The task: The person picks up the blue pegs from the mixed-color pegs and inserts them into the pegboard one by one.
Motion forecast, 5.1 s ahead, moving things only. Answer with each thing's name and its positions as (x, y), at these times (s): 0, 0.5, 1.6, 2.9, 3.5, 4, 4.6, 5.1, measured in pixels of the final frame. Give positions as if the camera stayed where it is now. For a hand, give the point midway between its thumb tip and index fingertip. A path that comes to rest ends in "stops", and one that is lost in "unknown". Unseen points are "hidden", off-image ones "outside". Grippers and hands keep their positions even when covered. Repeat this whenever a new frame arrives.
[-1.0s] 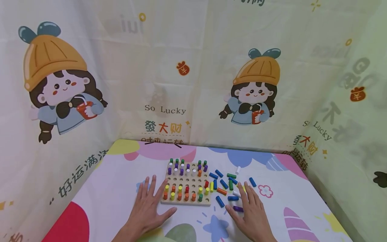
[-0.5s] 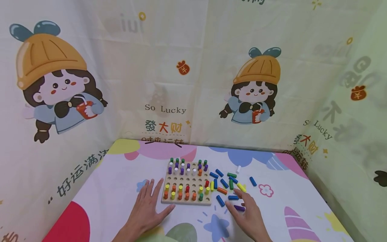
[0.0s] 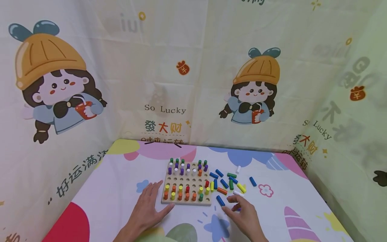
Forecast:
blue peg: (220, 200) (220, 200) (220, 201) (212, 187) (202, 184) (193, 181) (184, 179) (177, 178)
right hand: (225, 206) (223, 206) (221, 206) (212, 191) (202, 187) (192, 185) (183, 183) (177, 181)

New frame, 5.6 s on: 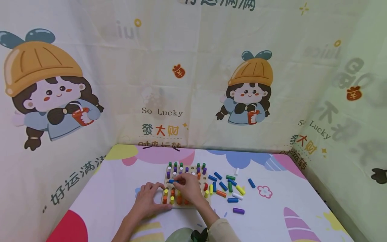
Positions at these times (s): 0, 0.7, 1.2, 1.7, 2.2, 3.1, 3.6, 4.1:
right hand: (172, 184) (169, 183) (166, 181) (167, 180) (167, 183) (171, 196) (181, 195) (192, 192)

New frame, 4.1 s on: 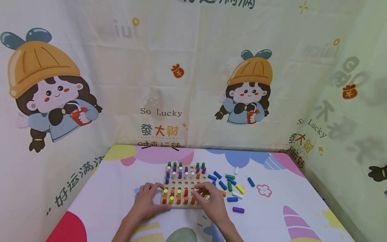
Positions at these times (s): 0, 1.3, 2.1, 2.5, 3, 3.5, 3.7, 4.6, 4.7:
right hand: (192, 192) (217, 188) (223, 189) (224, 189) (224, 189) (223, 189) (223, 189) (219, 187) (217, 187)

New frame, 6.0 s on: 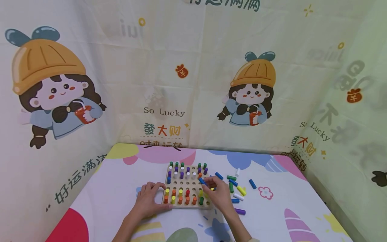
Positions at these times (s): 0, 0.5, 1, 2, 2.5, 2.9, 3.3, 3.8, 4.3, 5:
blue peg: (203, 182) (197, 182) (192, 182) (184, 183) (180, 182) (179, 181) (177, 182) (176, 179) stops
right hand: (202, 186) (197, 187) (192, 186) (184, 187) (180, 185) (178, 185) (177, 183) (173, 180) (175, 180) (181, 185)

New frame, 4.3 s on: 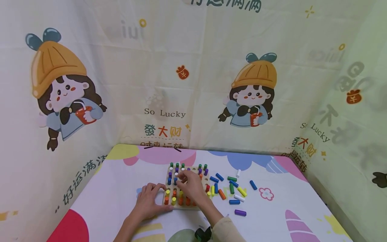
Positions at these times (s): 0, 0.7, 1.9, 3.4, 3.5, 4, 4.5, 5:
right hand: (176, 181) (182, 187) (208, 190) (233, 194) (234, 194) (237, 198) (237, 202) (236, 204)

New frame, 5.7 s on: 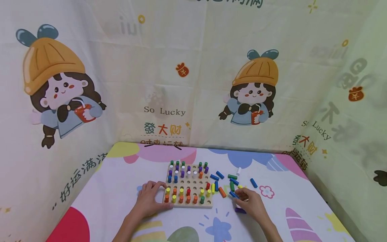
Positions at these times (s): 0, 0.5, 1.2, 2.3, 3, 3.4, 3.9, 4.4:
blue peg: (233, 195) (227, 190) (219, 185) (204, 181) (196, 179) (191, 180) (187, 180) (185, 181)
right hand: (235, 200) (229, 195) (219, 189) (205, 185) (196, 183) (191, 184) (187, 184) (185, 183)

